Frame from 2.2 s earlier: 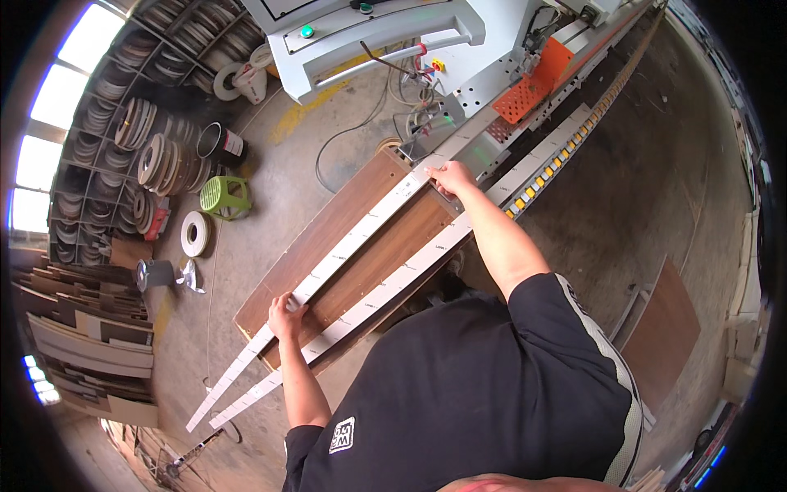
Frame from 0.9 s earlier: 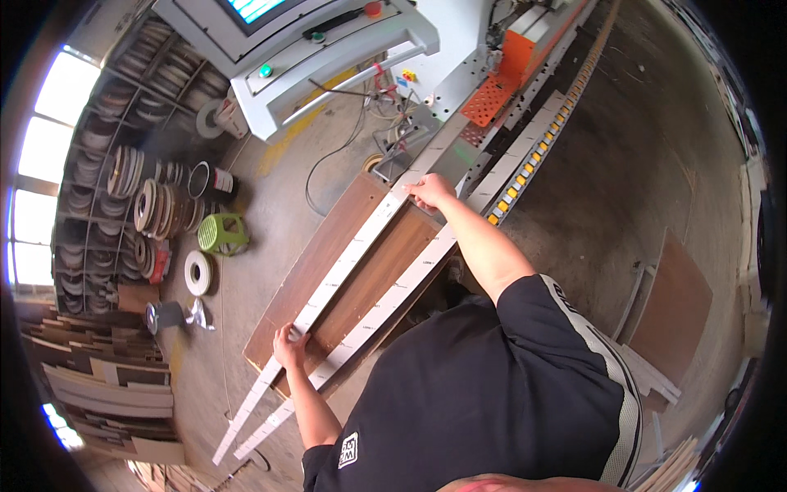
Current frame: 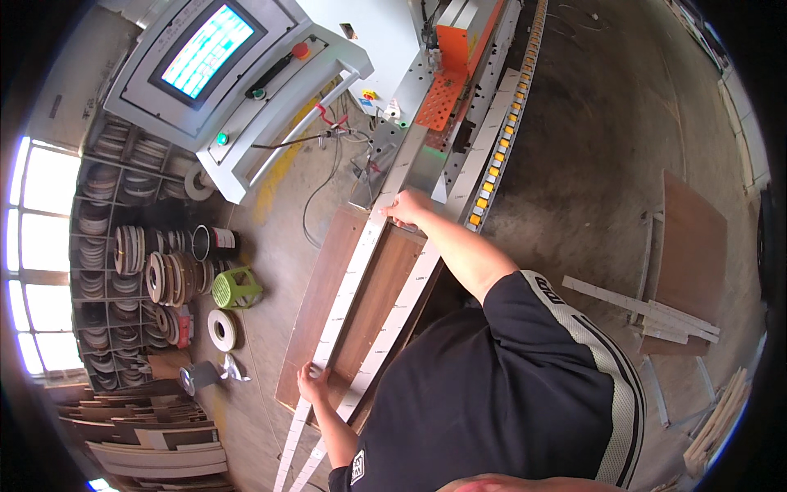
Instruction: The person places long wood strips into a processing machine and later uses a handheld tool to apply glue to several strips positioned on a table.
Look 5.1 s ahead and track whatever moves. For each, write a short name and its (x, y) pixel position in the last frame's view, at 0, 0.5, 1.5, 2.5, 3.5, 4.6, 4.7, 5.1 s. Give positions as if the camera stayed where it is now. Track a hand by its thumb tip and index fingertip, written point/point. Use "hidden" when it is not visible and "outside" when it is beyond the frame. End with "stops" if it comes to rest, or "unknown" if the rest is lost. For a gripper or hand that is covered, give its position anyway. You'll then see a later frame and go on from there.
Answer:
long white marble-patterned wood strip: (350, 280) (355, 271) (358, 271) (356, 284) (348, 302) (353, 286) (357, 280) (363, 260)
left hand: (328, 372)/(310, 364) (328, 372)/(310, 364) (329, 375)/(312, 366) (342, 343)/(351, 344) (331, 354)/(339, 351) stops
right hand: (381, 213)/(397, 220) (380, 212)/(396, 222) (383, 206)/(397, 217) (397, 191)/(408, 206) (379, 221)/(393, 230) stops

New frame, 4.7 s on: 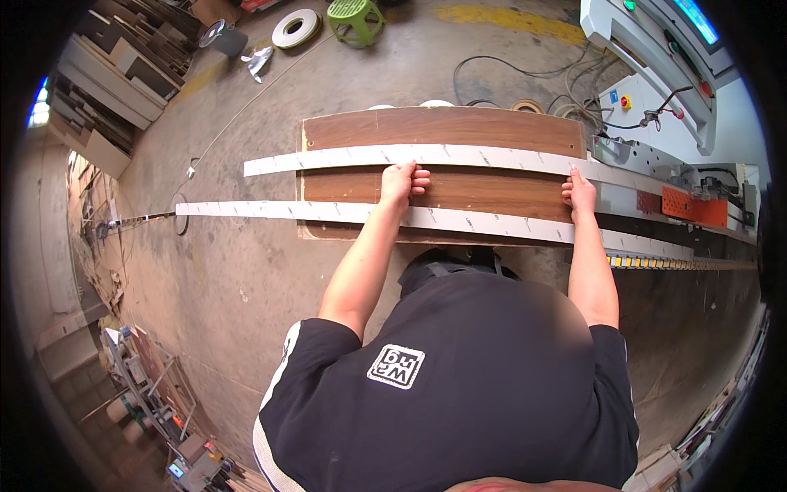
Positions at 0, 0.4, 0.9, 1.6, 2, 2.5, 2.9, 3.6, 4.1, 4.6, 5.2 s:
long white marble-patterned wood strip: (510, 159) (537, 161) (557, 164) (587, 168) (598, 172) (609, 166) (617, 164) (615, 174) hidden hidden hidden
left hand: (412, 160)/(421, 168) (414, 159)/(422, 169) (416, 166)/(420, 171) (419, 195)/(417, 169) (462, 193)/(459, 168) (510, 185)/(504, 164) (548, 185)/(541, 165) (603, 198)/(599, 183) (682, 281)/(679, 277) (716, 297)/(714, 294) unknown
right hand: (573, 165)/(567, 179) (573, 166)/(569, 179) (570, 166)/(564, 177) (568, 166)/(559, 179) (560, 166)/(553, 174) (573, 294)/(572, 295) (600, 326)/(597, 326) (622, 336)/(616, 334) (683, 353)/(678, 342) (693, 343)/(689, 342) (750, 279)/(748, 284)

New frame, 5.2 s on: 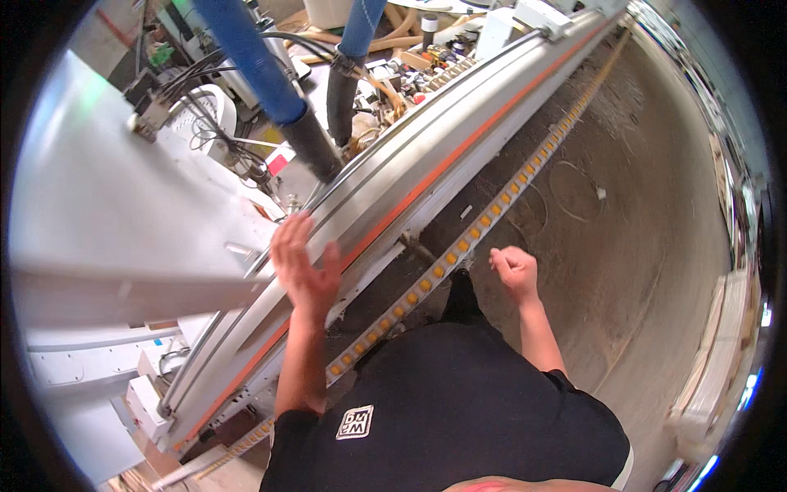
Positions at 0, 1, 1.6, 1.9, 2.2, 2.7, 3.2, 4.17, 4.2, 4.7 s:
left hand: (328, 240)/(311, 218) (285, 295)/(263, 306) (318, 238)/(296, 240) (341, 295)/(330, 293) (347, 301)/(336, 300) (352, 297)/(342, 297) (340, 295)/(332, 296) (349, 291)/(343, 293) stops
right hand: (495, 254)/(500, 268) (504, 74)/(496, 75) (523, 79)/(510, 77) (533, 79)/(520, 76) (544, 80)/(530, 75) (545, 82)/(532, 72) (543, 81)/(530, 73) (523, 72)/(510, 70) stops

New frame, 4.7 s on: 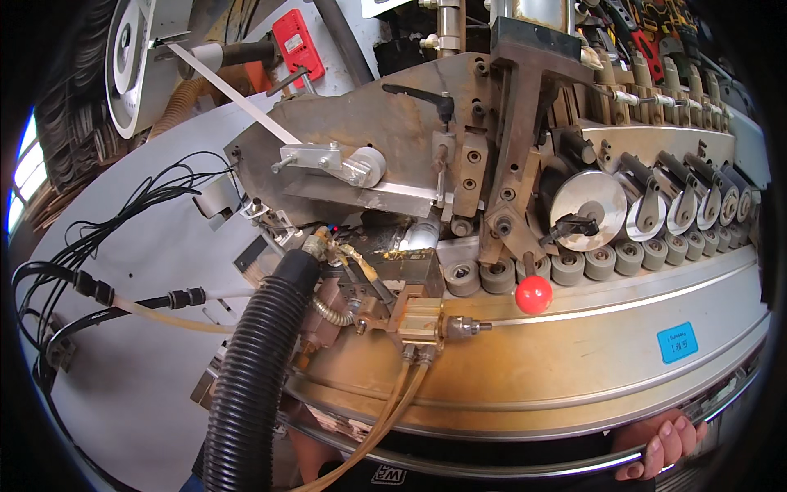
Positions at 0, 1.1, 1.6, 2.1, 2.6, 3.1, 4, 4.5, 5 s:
long white marble-patterned wood strip: hidden hidden (179, 294) (179, 294) (179, 294) (179, 294) (176, 289) (189, 248) (177, 262)
left hand: (336, 242)/(332, 236) (237, 359)/(226, 349) (374, 395)/(366, 391) (357, 367)/(358, 355) (328, 354)/(331, 348) (322, 332)/(327, 329) (212, 313)/(213, 309) (176, 281)/(168, 277) (171, 275)/(165, 271)
right hand: (631, 473)/(653, 440) (657, 431)/(676, 406) (446, 415)/(447, 411) (329, 371)/(332, 364) (252, 328)/(253, 322) (211, 297)/(203, 292) (194, 288)/(190, 287) (184, 281)/(187, 280) (179, 265)/(184, 270)

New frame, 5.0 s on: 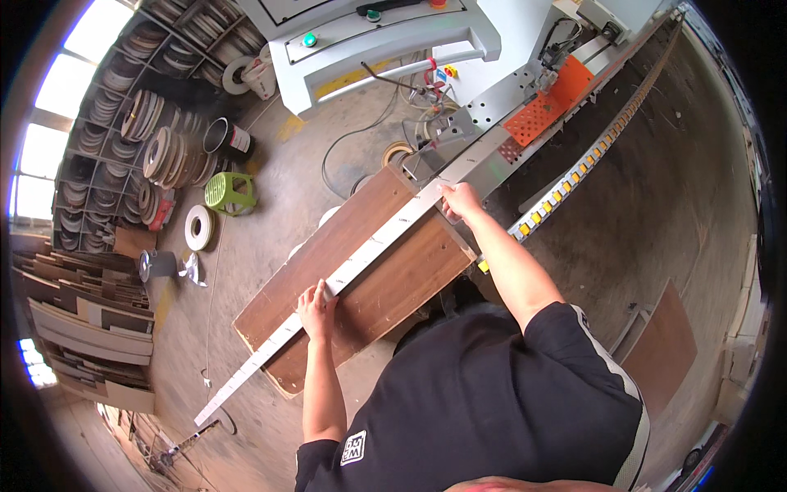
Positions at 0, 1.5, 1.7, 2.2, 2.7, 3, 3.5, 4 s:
long white marble-patterned wood strip: (373, 247) (375, 238) (382, 232) (390, 225) (379, 234) (393, 222) (419, 199) (439, 184)
left hand: (334, 302)/(321, 283) (310, 301)/(321, 301) (317, 296)/(326, 298) (322, 294)/(330, 294) (325, 290)/(334, 291) (326, 289)/(336, 290) (326, 292)/(334, 291) (321, 295)/(329, 297)

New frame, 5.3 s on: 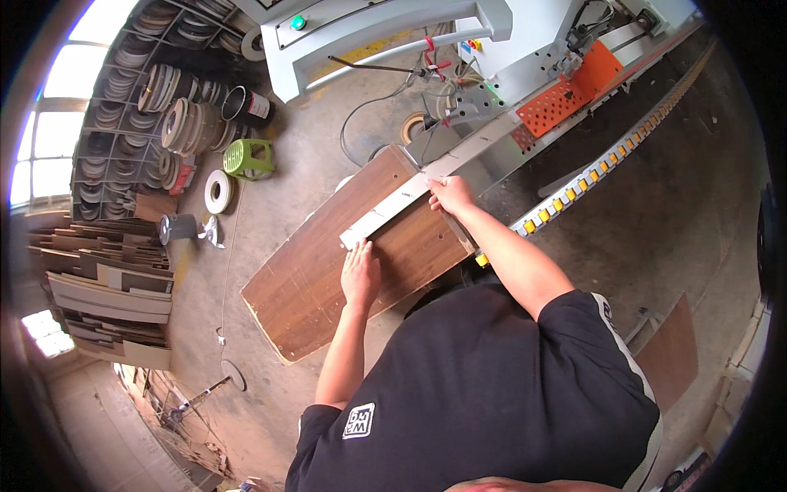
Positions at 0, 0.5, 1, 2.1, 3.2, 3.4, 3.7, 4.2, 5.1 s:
long white marble-patterned wood strip: (467, 150) (486, 132) (504, 126) hidden hidden hidden hidden hidden hidden
bunch of long white wood strips: hidden (600, 406) (600, 406) (600, 406) (611, 424) (613, 440) (600, 449) (592, 458) (437, 488)
left hand: (375, 260)/(368, 243) (410, 229)/(407, 209) (462, 193)/(461, 170) (516, 353)/(520, 345) (563, 363)/(568, 352) (558, 375)/(564, 363) (544, 394)/(556, 379) (506, 399)/(529, 391) (457, 458)/(470, 420)
right hand: (426, 180)/(433, 195) (457, 207)/(457, 213) (506, 360)/(501, 368) (462, 409)/(453, 407) (484, 415)/(463, 414) (528, 417)/(516, 413) (579, 417)/(574, 406) (596, 429)/(592, 424) (529, 398)/(546, 397)

